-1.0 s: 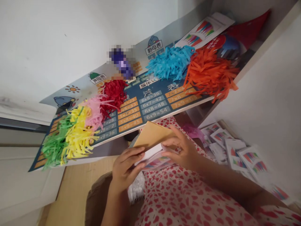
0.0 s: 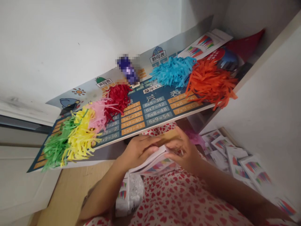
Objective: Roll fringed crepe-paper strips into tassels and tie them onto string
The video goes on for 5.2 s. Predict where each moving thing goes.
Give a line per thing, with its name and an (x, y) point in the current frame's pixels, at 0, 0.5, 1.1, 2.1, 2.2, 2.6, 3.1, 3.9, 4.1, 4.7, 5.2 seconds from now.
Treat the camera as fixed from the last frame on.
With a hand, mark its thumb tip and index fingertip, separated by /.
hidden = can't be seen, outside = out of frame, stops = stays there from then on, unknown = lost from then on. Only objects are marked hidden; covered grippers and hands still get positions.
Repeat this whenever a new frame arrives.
tan paper sheet: (166, 136) (150, 120) (152, 107) stops
clear packet with colorful tassel label: (153, 163) (152, 163) (154, 164) (151, 164) (151, 164) (153, 164) (159, 163) (163, 162) (163, 161) (158, 163) (156, 162)
left hand: (157, 149)/(162, 140) (138, 106)/(139, 105) (165, 152)/(167, 149) (160, 153)/(163, 154) (161, 154)/(164, 155) (165, 154)/(170, 155) (161, 156)/(166, 154) (160, 162)/(164, 156) (159, 161)/(163, 155) (154, 161)/(156, 156) (152, 161)/(154, 158)
right hand: (166, 154)/(174, 126) (165, 153)/(172, 126) (165, 151)/(170, 125) (163, 155)/(167, 128) (163, 155)/(168, 128) (166, 153)/(172, 127) (166, 154)/(172, 127) (168, 156)/(178, 128) (168, 155)/(177, 129) (168, 151)/(175, 129) (168, 152)/(166, 133)

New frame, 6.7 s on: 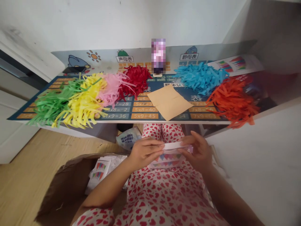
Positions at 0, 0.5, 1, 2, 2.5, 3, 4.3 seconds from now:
tan paper sheet: (169, 102) (169, 102) (171, 113) (177, 147) (175, 146) (173, 146) (171, 145)
clear packet with colorful tassel label: (168, 155) (170, 156) (173, 156) (179, 167) (175, 160) (172, 162) (171, 163)
left hand: (162, 152)/(167, 148) (165, 154)/(169, 148) (163, 159)/(169, 155) (172, 171)/(179, 166) (167, 164)/(173, 158) (164, 165)/(170, 160) (164, 165)/(169, 160)
right hand: (180, 150)/(192, 132) (184, 149)/(196, 125) unknown

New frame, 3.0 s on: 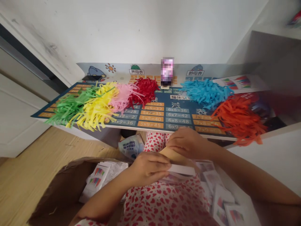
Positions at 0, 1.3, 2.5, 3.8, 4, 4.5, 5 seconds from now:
tan paper sheet: (177, 157) (175, 155) (174, 157) (172, 157) (172, 158) (170, 157) (167, 147)
right hand: (171, 147)/(167, 147) (170, 146)/(166, 144) (170, 148)/(169, 149) (168, 150)/(167, 151) (168, 151)/(168, 153) (188, 153)/(180, 147) (173, 131)/(178, 106)

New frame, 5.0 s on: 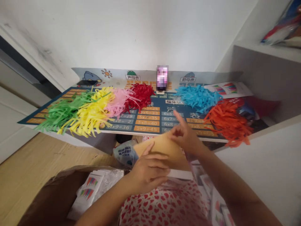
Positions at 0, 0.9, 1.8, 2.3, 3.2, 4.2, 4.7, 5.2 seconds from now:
tan paper sheet: (164, 151) (173, 111) stops
clear packet with colorful tassel label: (174, 178) (167, 166) (165, 170) (163, 155) (162, 151) (163, 152) (164, 158) (260, 215)
left hand: (168, 178)/(172, 174) (161, 162)/(166, 156) (157, 165)/(162, 162) (153, 160)/(158, 156) (156, 164)/(163, 157) stops
right hand: (168, 135)/(172, 110) (172, 160)/(181, 130) (173, 164)/(182, 134) (201, 161)/(214, 136) (170, 153)/(177, 142) (169, 154)/(176, 140) (172, 162)/(174, 148) (263, 199)/(259, 198)

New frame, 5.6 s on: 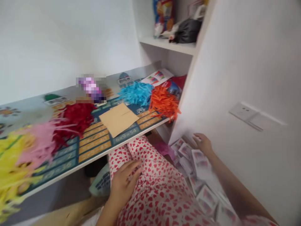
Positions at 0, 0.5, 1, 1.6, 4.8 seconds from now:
tan paper sheet: (119, 119) (117, 123) (117, 123) (134, 73) hidden
left hand: (139, 171)/(140, 165) (118, 186)/(122, 180) (118, 191)/(122, 186) (124, 189)/(127, 184) unknown
right hand: (193, 136)/(193, 135) (130, 131)/(130, 129) (132, 130)/(132, 128) (148, 73)/(148, 72) (96, 176)/(94, 180)

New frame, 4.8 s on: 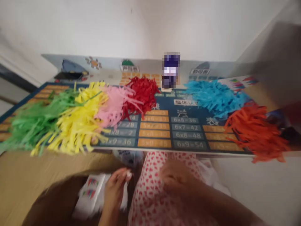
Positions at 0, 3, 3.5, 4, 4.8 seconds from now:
right hand: (165, 176)/(160, 178) (262, 121)/(254, 122) (257, 124)/(249, 123) (253, 117)/(247, 115) (255, 119)/(246, 119)

